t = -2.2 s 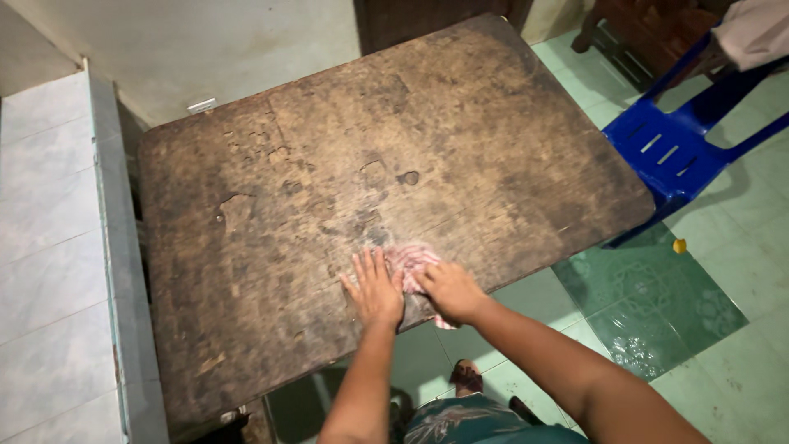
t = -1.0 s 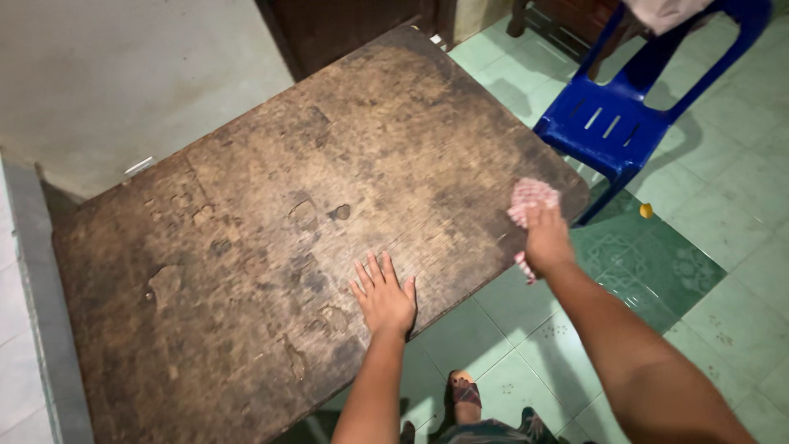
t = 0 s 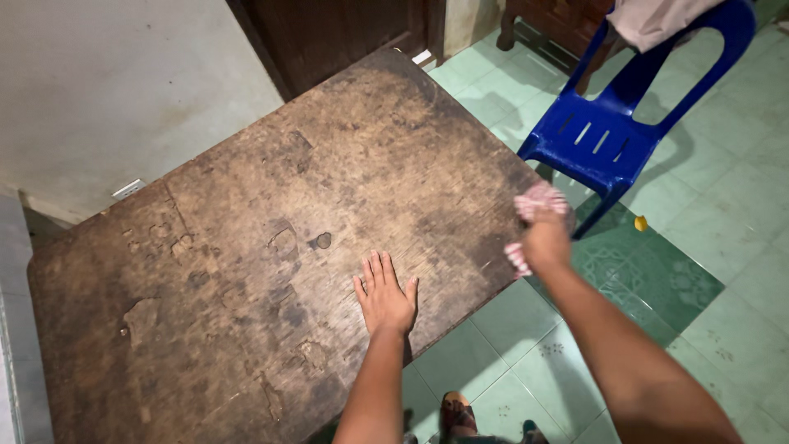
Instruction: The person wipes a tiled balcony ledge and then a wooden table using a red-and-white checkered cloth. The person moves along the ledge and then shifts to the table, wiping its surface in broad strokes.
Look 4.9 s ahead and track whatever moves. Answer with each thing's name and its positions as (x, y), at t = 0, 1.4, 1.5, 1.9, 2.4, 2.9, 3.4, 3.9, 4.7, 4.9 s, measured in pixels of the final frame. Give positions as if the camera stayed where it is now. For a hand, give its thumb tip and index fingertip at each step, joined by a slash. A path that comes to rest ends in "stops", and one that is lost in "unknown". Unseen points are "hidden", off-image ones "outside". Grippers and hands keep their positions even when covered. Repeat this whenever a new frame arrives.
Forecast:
red-and-white checkered cloth: (539, 215) (464, 144) (473, 139) (418, 155) (445, 111) (436, 106) stops
left hand: (414, 279)/(383, 254) (405, 182)/(373, 166) (405, 181)/(373, 164) (400, 171)/(372, 158) (405, 167)/(373, 158) stops
right hand: (532, 223)/(531, 210) (453, 159)/(454, 137) (462, 148)/(465, 126) (415, 174)/(408, 152) (428, 130)/(430, 104) (429, 123)/(424, 103) (426, 121)/(427, 98) stops

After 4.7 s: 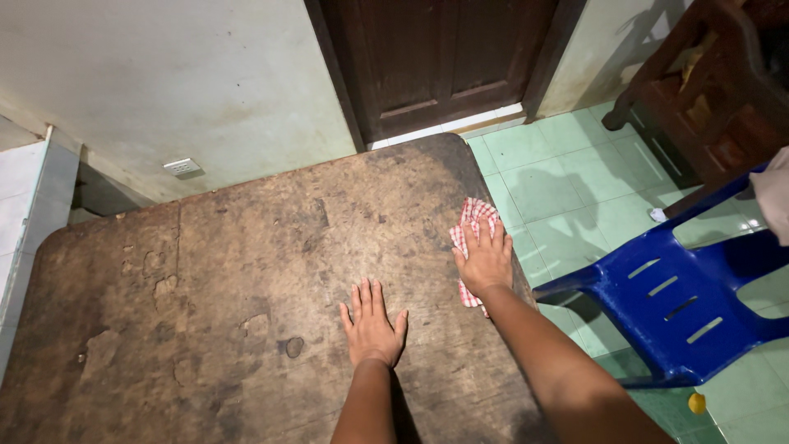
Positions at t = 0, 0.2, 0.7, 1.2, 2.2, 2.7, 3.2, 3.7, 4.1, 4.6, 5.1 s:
red-and-white checkered cloth: (475, 233) (475, 234) (474, 233) (474, 233) (474, 234) (384, 318) (344, 238) (461, 195) (462, 185) (466, 179) (466, 164)
left hand: (403, 310)/(373, 281) (403, 310)/(373, 278) (404, 306)/(374, 275) (404, 305)/(374, 275) (402, 306)/(373, 276) (368, 299)/(350, 274) (349, 246)/(339, 228) (426, 239)/(407, 214) (438, 228)/(421, 201) stops
right hand: (454, 251)/(467, 222) (456, 249)/(467, 221) (456, 251)/(467, 224) (455, 251)/(467, 223) (451, 251)/(464, 224) (382, 317)/(369, 289) (346, 255)/(347, 233) (448, 202)/(461, 184) (453, 185)/(459, 169) (473, 159)/(483, 153) (463, 144)/(470, 147)

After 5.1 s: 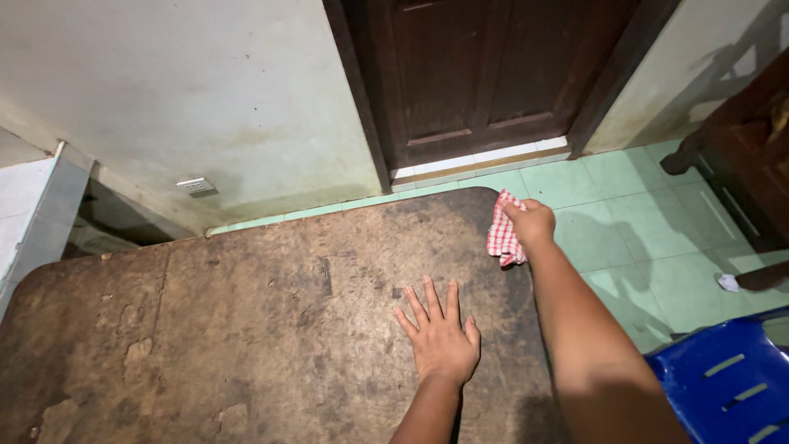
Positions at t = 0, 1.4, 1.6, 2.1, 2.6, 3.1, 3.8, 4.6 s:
red-and-white checkered cloth: (505, 229) (519, 283) (538, 324) (566, 413) outside outside outside outside
left hand: (471, 322)/(449, 282) (471, 327)/(451, 287) (477, 339)/(459, 297) outside/(471, 396) outside outside outside outside
right hand: (504, 205)/(512, 208) (528, 249)/(530, 248) (547, 291)/(553, 294) (575, 438)/(589, 400) outside outside outside outside

